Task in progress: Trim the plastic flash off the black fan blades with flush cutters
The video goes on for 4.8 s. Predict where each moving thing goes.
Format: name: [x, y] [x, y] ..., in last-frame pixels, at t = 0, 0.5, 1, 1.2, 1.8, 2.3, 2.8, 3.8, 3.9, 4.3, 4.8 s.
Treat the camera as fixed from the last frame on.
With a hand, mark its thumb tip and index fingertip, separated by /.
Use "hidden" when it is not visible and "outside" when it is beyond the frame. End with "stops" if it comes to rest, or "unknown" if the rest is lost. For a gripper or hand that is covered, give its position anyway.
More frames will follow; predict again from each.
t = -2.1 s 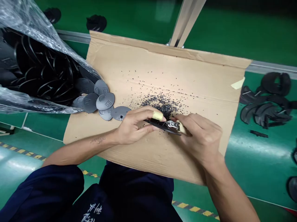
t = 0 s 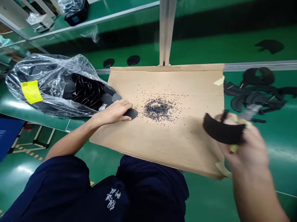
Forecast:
flush cutters with yellow handles: hidden [174, 112] [176, 105] [173, 108] [170, 111] [170, 111] [170, 117] [169, 119] [169, 119] [170, 117] [172, 118]
black oval plastic disc: [131, 113] [150, 108] [145, 99] [149, 102] [153, 109] [153, 109] [151, 110] [154, 112] [152, 113] [152, 110] [151, 118]
curved black fan blade: hidden [166, 111] [161, 110] [161, 113] [158, 116] [157, 116] [158, 112] [158, 114] [158, 115] [158, 113] [156, 120]
left hand: [130, 117]/[131, 111] [160, 107]/[157, 104] [150, 102]/[147, 99] [153, 107]/[151, 97] [155, 109]/[158, 104] [156, 109]/[159, 103] [158, 113]/[161, 104] [156, 116]/[161, 106] [156, 116]/[161, 107] [157, 115]/[159, 108] [155, 112]/[158, 116]

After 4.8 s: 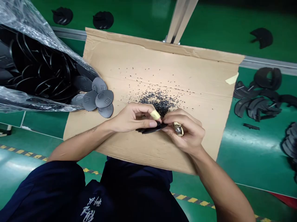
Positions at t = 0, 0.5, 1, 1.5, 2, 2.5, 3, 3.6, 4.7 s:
flush cutters with yellow handles: [178, 129] [180, 126] [190, 122] [179, 129] [175, 131] [176, 113] [174, 116] [174, 118] [177, 119]
black oval plastic disc: [151, 128] [152, 120] [146, 112] [156, 118] [149, 127] [147, 109] [149, 111] [151, 116] [154, 116]
curved black fan blade: [157, 128] [158, 121] [156, 115] [160, 119] [154, 127] [155, 109] [156, 111] [156, 117] [160, 118]
left hand: [157, 121]/[159, 122] [155, 118]/[163, 117] [159, 119]/[160, 110] [153, 115]/[161, 116] [159, 123]/[161, 123] [157, 113]/[160, 103] [156, 114]/[162, 103] [157, 117]/[164, 109] [157, 118]/[160, 110]
right hand: [162, 124]/[162, 123] [163, 120]/[164, 119] [169, 116]/[168, 112] [166, 120]/[165, 123] [165, 123]/[161, 124] [163, 125]/[176, 99] [169, 119]/[168, 102] [170, 119]/[168, 106] [168, 117]/[168, 107]

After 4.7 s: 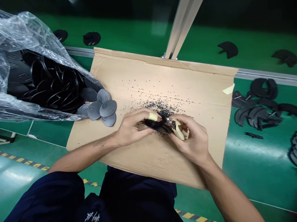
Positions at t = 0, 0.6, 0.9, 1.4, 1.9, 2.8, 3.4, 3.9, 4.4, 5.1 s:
flush cutters with yellow handles: [178, 128] [178, 126] [177, 127] [177, 130] [172, 129] [184, 122] [181, 128] [184, 127] [183, 126] [199, 127]
black oval plastic disc: [155, 125] [157, 123] [156, 127] [158, 134] [155, 131] [140, 74] [127, 46] [120, 40] stops
curved black fan blade: [161, 128] [162, 125] [161, 129] [162, 138] [159, 135] [145, 75] [130, 48] [121, 40] stops
curved black fan blade: [228, 49] [228, 49] [228, 49] [228, 49] [228, 49] [228, 49] [228, 49] [228, 49] [256, 45] [203, 138]
left hand: [158, 127]/[161, 120] [151, 122]/[161, 116] [153, 123]/[162, 121] [151, 124]/[163, 124] [154, 126]/[163, 123] [146, 58]/[147, 71] [133, 42]/[136, 41] [154, 45]/[146, 43] [225, 50]/[230, 47] [127, 97]/[127, 94]
right hand: [168, 126]/[168, 117] [175, 124]/[171, 115] [174, 125]/[169, 117] [172, 127]/[167, 118] [174, 123]/[169, 117] [188, 119]/[184, 115] [186, 128]/[184, 123] [194, 128]/[188, 120] [188, 127]/[186, 118] [186, 125]/[188, 121]

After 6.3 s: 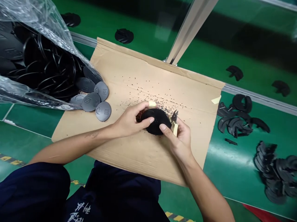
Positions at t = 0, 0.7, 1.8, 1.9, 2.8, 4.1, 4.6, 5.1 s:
flush cutters with yellow handles: [174, 125] [175, 128] [172, 132] [171, 132] [169, 136] [168, 141] [173, 134] [167, 129]
black oval plastic disc: [154, 120] [152, 125] [151, 125] [148, 127] [146, 131] [142, 144] [148, 126] [148, 126]
curved black fan blade: [159, 125] [157, 129] [156, 126] [154, 128] [152, 132] [148, 142] [155, 128] [155, 127]
left hand: [154, 117]/[158, 107] [155, 125]/[164, 115] [156, 129]/[161, 120] [155, 129]/[161, 121] [154, 132]/[157, 126] [154, 141]/[154, 139] [157, 136]/[162, 122] [154, 131]/[162, 122]
right hand: [159, 123]/[160, 116] [158, 125]/[164, 124] [157, 127]/[160, 126] [158, 127]/[159, 127] [156, 130]/[157, 131] [155, 138]/[156, 138] [161, 130]/[163, 128] [166, 125]/[161, 121]

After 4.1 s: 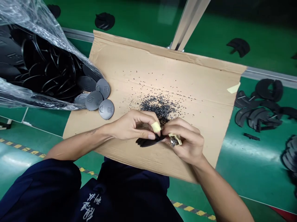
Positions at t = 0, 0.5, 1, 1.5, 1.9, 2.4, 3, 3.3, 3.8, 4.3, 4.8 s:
flush cutters with yellow handles: [175, 140] [181, 132] [175, 125] [175, 127] [174, 122] [168, 136] [182, 121] [177, 124] [176, 124] [176, 126] [173, 119]
black oval plastic disc: [148, 141] [154, 124] [155, 123] [155, 124] [153, 122] [160, 120] [158, 118] [159, 126] [158, 125] [159, 128] [158, 121]
curved black fan blade: [154, 141] [161, 125] [161, 124] [161, 125] [159, 123] [165, 121] [165, 121] [164, 129] [163, 128] [164, 131] [163, 123]
left hand: [159, 140]/[159, 137] [162, 134]/[167, 119] [160, 129]/[167, 118] [161, 129]/[167, 120] [160, 124]/[166, 116] [154, 119]/[162, 115] [153, 118]/[164, 113] [152, 118]/[167, 117] [151, 119]/[166, 117] [152, 120]/[167, 120] [153, 122]/[166, 114]
right hand: [161, 136]/[161, 136] [167, 128]/[169, 125] [173, 121]/[167, 117] [174, 122]/[169, 121] [176, 118]/[172, 116] [170, 127]/[167, 126] [178, 120]/[177, 107] [176, 121]/[177, 112] [176, 123]/[174, 114] [179, 125]/[173, 117] [178, 117]/[176, 110]

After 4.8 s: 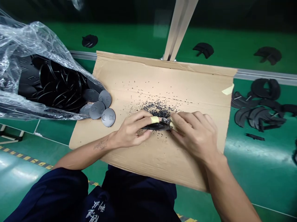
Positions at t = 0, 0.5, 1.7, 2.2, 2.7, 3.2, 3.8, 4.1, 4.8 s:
flush cutters with yellow handles: [169, 123] [180, 120] hidden hidden [202, 129] [198, 115] [183, 125] [182, 124] [181, 130]
black oval plastic disc: [155, 126] [144, 84] hidden hidden [123, 44] stops
curved black fan blade: [160, 127] [150, 84] hidden hidden [124, 44] stops
curved black fan blade: [204, 49] [204, 49] hidden hidden [171, 119] [179, 111] [167, 129] [168, 125] [169, 120]
black oval plastic disc: [97, 110] hidden hidden hidden [117, 128] [101, 114] [165, 130] [154, 123] [140, 122]
left hand: [151, 126]/[161, 119] [136, 68]/[149, 75] unknown
right hand: [174, 122]/[171, 114] [180, 118]/[178, 111] unknown

